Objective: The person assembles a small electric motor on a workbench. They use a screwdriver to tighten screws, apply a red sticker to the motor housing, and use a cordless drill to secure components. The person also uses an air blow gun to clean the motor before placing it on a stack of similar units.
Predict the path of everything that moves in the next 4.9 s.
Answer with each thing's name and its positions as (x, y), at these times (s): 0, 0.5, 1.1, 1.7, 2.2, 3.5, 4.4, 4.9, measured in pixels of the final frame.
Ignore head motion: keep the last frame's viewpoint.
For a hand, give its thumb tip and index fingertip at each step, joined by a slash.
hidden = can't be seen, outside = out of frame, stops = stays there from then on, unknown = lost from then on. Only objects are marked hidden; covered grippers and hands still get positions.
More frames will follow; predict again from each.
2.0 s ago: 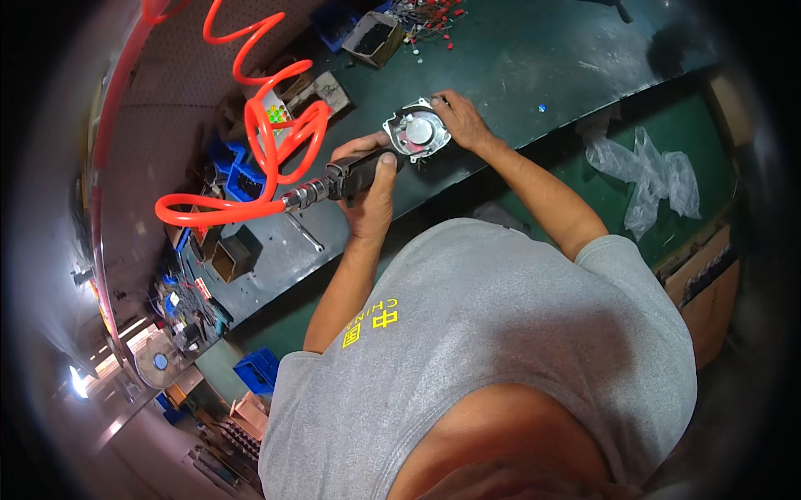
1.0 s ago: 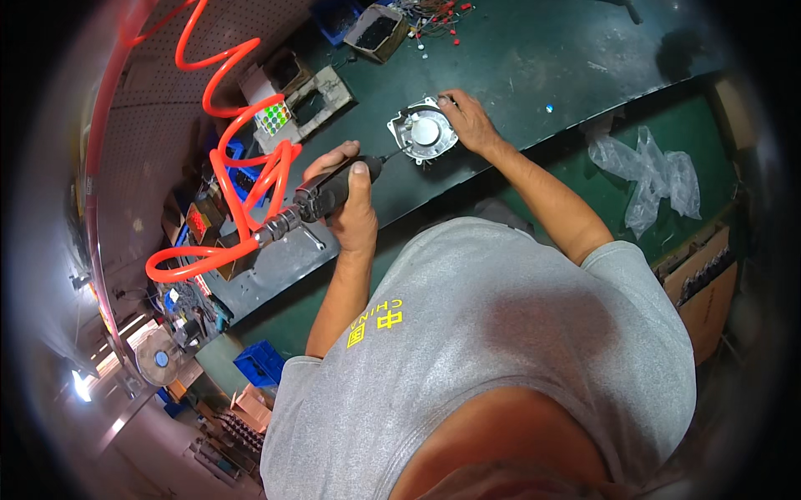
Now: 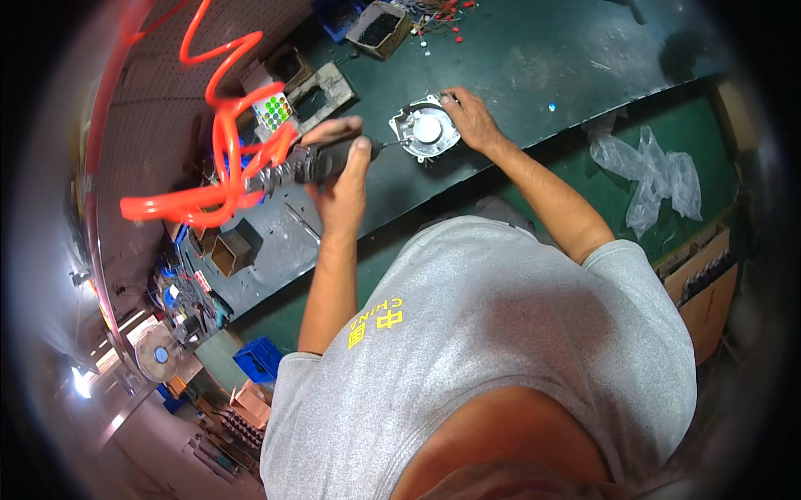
black pneumatic screwdriver with orange coiled hose: (325, 160) (356, 123) (334, 158) (362, 169) (393, 149) (328, 170) (344, 137) (352, 135)
left hand: (365, 142)/(342, 126) (396, 121)/(381, 99) (373, 144)/(346, 122) (399, 155)/(374, 138) (434, 147)/(419, 124) (357, 150)/(330, 138) (384, 131)/(368, 104) (391, 129)/(372, 110)

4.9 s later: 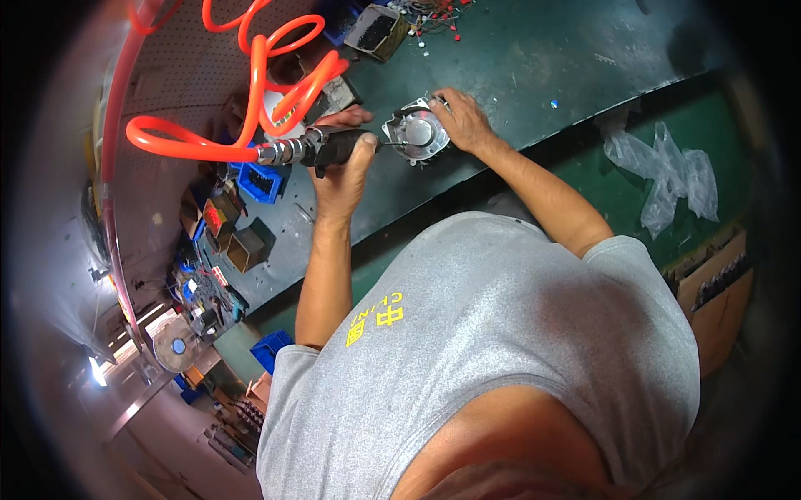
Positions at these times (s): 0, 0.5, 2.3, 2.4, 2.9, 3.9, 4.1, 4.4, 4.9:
black pneumatic screwdriver with orange coiled hose: (335, 145) (327, 145) (442, 136) (448, 140) (453, 103) (370, 150) (370, 152) (379, 148) hidden
finned aluminum motor housing: (417, 131) (421, 129) (674, 40) (674, 41) (677, 43) hidden hidden hidden hidden
left hand: (373, 137)/(354, 120) (359, 132)/(329, 113) (452, 129)/(440, 125) (457, 130)/(443, 127) (450, 89)/(440, 93) (403, 211)/(392, 206) (432, 290)/(429, 288) (440, 343)/(441, 342) (355, 340)/(353, 336)
right hand: (432, 105)/(438, 95) (429, 106)/(436, 94) (680, 39)/(675, 28) (681, 39)/(675, 27) unknown

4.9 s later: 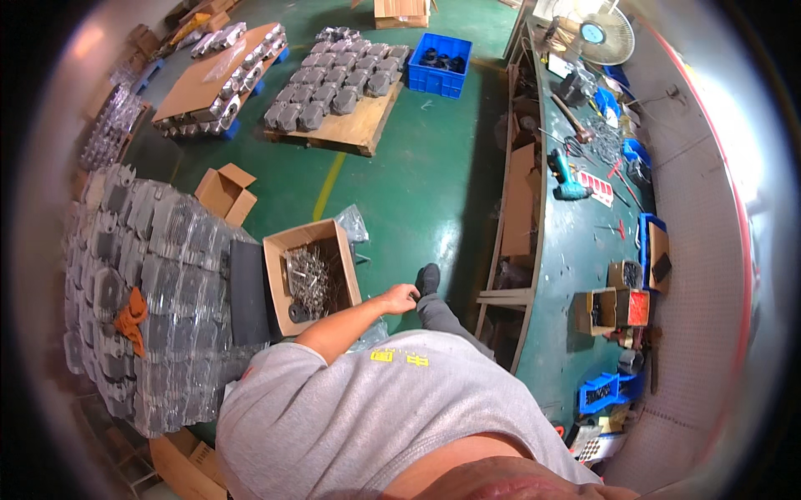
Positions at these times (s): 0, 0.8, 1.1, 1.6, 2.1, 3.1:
left hand: (412, 304)/(415, 296) (343, 169)/(335, 169) (350, 104)/(335, 103) (374, 91)/(354, 88) (385, 90)/(366, 80) (387, 96)/(368, 90)
right hand: (499, 394)/(508, 398) (474, 221)/(483, 228) (472, 179)/(481, 186) (485, 129)/(491, 136) (506, 189)/(515, 198) (475, 135)/(474, 139)

